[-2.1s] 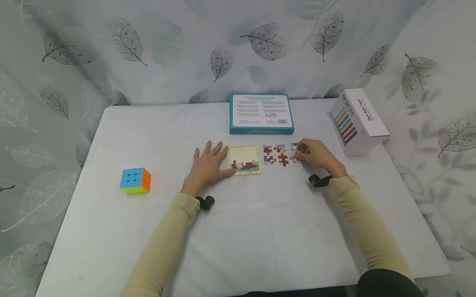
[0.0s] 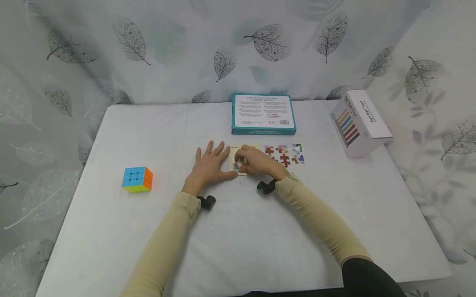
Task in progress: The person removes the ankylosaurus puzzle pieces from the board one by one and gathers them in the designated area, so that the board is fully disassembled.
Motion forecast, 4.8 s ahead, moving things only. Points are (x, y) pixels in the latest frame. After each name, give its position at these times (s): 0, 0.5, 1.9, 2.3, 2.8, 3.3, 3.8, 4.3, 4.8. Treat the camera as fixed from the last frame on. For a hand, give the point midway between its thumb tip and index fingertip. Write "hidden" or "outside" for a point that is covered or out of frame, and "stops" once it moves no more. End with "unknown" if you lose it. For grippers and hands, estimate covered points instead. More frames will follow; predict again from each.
jigsaw corner piece with dinosaur tail: (236, 167) (237, 167) (265, 164) (272, 171) stops
right hand: (239, 166) (239, 163) (268, 157) (275, 166) (274, 164) (275, 163) (253, 165) (248, 168) (248, 168)

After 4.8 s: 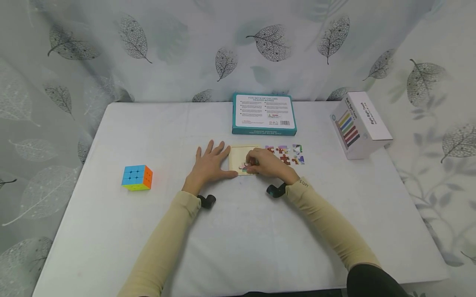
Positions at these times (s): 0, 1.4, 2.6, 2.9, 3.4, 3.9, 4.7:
jigsaw edge piece with red dinosaur body: (245, 167) (263, 164) (286, 173) stops
right hand: (248, 168) (268, 159) (289, 170) (287, 166) (271, 165) (257, 166) (256, 166)

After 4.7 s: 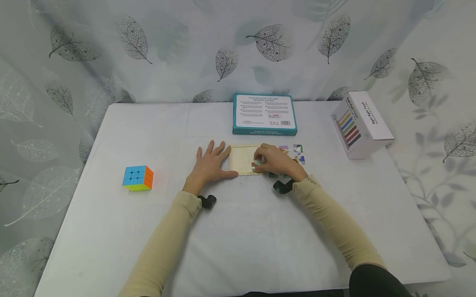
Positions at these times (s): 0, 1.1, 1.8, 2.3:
green jigsaw corner piece: (257, 166) (261, 164) (299, 163) (303, 173)
right hand: (257, 167) (262, 159) (299, 162) (304, 167)

